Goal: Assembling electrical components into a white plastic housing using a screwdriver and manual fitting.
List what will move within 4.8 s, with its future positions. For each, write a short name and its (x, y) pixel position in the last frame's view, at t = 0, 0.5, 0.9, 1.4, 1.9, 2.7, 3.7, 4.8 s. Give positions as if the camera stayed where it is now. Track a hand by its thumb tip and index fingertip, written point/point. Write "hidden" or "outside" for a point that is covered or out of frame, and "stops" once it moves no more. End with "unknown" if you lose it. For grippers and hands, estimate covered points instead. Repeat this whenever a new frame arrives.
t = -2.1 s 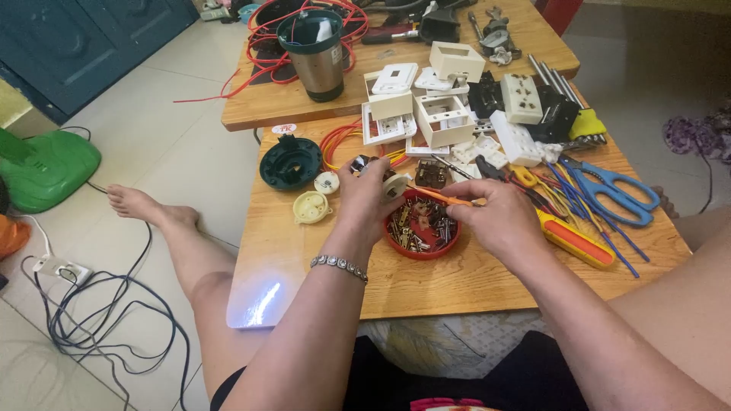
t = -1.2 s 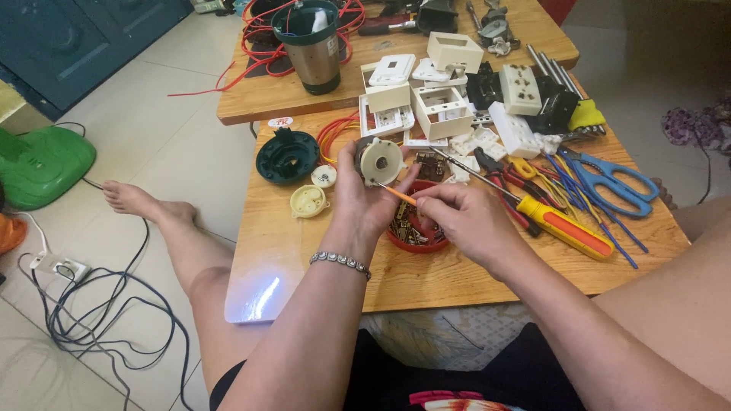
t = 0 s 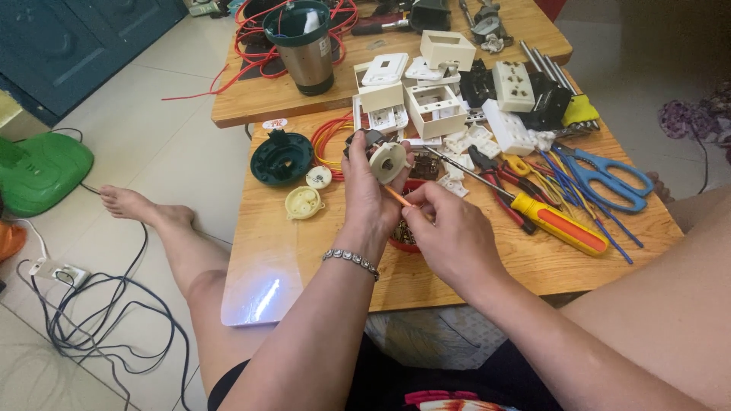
small orange screwdriver: (405, 202) (409, 198) (414, 199) (408, 197) (414, 194) (413, 187) (411, 192) (416, 193)
right hand: (407, 214)/(403, 208) (412, 212)/(403, 196) (418, 212)/(409, 194) (419, 210)/(409, 197) (422, 212)/(411, 190) (420, 204)/(413, 192) (423, 203)/(413, 193) (420, 209)/(413, 190)

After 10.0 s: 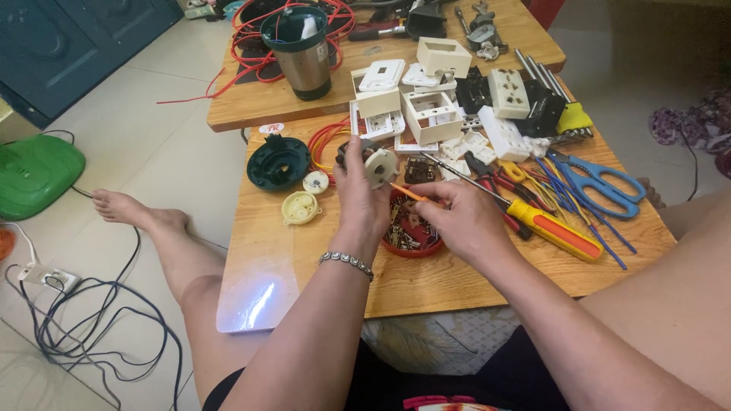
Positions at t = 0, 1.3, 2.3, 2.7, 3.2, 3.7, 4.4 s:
small metal electric motor: (362, 155) (368, 160) (342, 159) stops
white round plastic cover with centre hole: (380, 168) (392, 175) (364, 174) stops
small orange screwdriver: (417, 196) (429, 204) (436, 227) (438, 230) (435, 222) (430, 216) (433, 223)
left hand: (351, 132)/(352, 146) (374, 134)/(354, 145) (332, 137)/(325, 150) stops
right hand: (421, 210)/(413, 194) (434, 218)/(426, 205) (448, 234)/(443, 228) (453, 236)/(445, 230) (450, 231)/(443, 225) (442, 225)/(436, 218) (446, 230)/(441, 224)

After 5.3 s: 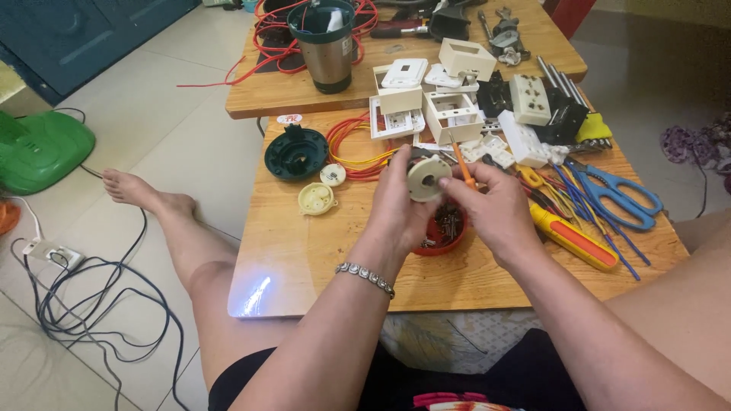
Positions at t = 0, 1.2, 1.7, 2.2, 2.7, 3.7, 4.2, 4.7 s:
small metal electric motor: (417, 161) (380, 188) (380, 198) (374, 196) (365, 194) stops
white round plastic cover with centre hole: (428, 180) (444, 183) (443, 182) (447, 183) (451, 176) (320, 212) (306, 231) (267, 206)
small orange screwdriver: (465, 171) (480, 174) (480, 175) (483, 175) (487, 180) (480, 179) (475, 179) (469, 183)
left hand: (407, 146)/(404, 150) (388, 200)/(379, 171) (375, 219)/(375, 175) (416, 172)/(415, 162) (431, 184)/(427, 173) (307, 205)/(306, 193) (287, 238)/(289, 226) (257, 218)/(244, 213)
right hand: (441, 189)/(446, 174) (457, 187)/(461, 188) (457, 186)/(461, 187) (458, 188)/(463, 189) (468, 166)/(463, 175) (467, 170)/(458, 177) (475, 204)/(481, 178) (471, 204)/(474, 183)

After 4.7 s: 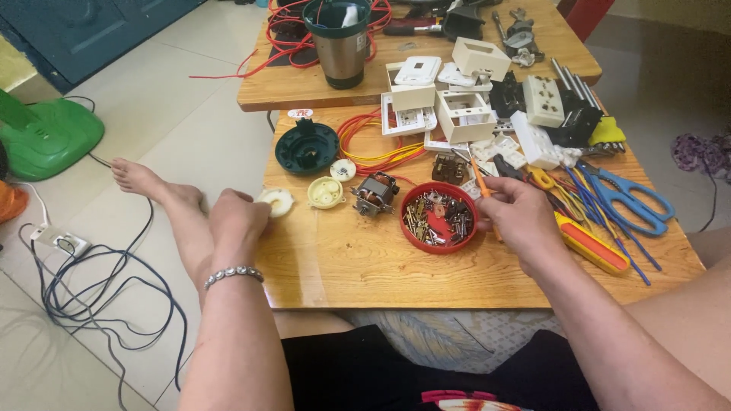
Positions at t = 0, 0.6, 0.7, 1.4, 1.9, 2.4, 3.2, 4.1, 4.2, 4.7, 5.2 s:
small metal electric motor: (375, 193) (375, 193) (375, 193) (389, 182) (392, 176) (406, 150) (430, 138) (421, 140) (421, 140) (442, 137) (432, 138)
white round plastic cover with centre hole: (275, 202) (293, 193) stops
small orange screwdriver: (482, 185) (489, 190) (490, 199) (510, 227) stops
large yellow and red screwdriver: (565, 228) (565, 228) (565, 228) (579, 210) (589, 211) (621, 245) (572, 234) (566, 239) (567, 239) (575, 253) (569, 247)
left hand: (265, 214)/(251, 208) (329, 167)/(328, 158) (367, 166)/(365, 157) (389, 199)/(376, 181) (393, 193)/(380, 184) (379, 129)/(395, 135) (394, 123)/(410, 127) (383, 118)/(405, 126) (383, 117)/(405, 126) (401, 113)/(419, 119) (393, 120)/(408, 123)
right hand: (483, 207)/(485, 185) (491, 211)/(495, 195) (499, 218)/(498, 205) (560, 236)/(575, 209) (571, 236)/(578, 216) (547, 281)/(543, 252) (524, 289)/(508, 269) (518, 285)/(497, 273) (520, 286)/(497, 275) (539, 282)/(504, 300) (529, 276)/(500, 293)

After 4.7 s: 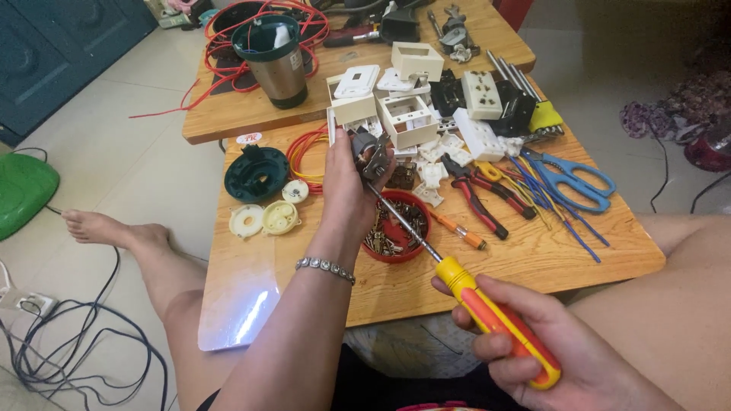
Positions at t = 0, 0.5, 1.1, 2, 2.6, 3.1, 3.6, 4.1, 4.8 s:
small metal electric motor: (369, 154) (361, 157) (355, 164) (354, 171) (369, 175) (379, 178) stops
large yellow and red screwdriver: (459, 281) (453, 276) (444, 276) (443, 289) (449, 311) (458, 318) stops
left hand: (336, 130)/(359, 132) (331, 138)/(349, 138) (326, 143)/(339, 143) (323, 150)/(335, 146) (340, 152)/(350, 147) (354, 157)/(361, 149) stops
right hand: (490, 282)/(459, 305) (480, 278)/(456, 298) (457, 293)/(450, 281) (467, 280)/(438, 302) (452, 298)/(438, 311) (444, 292)/(424, 310) (442, 290)/(437, 305) (432, 284)/(430, 288) (425, 269)/(417, 281)

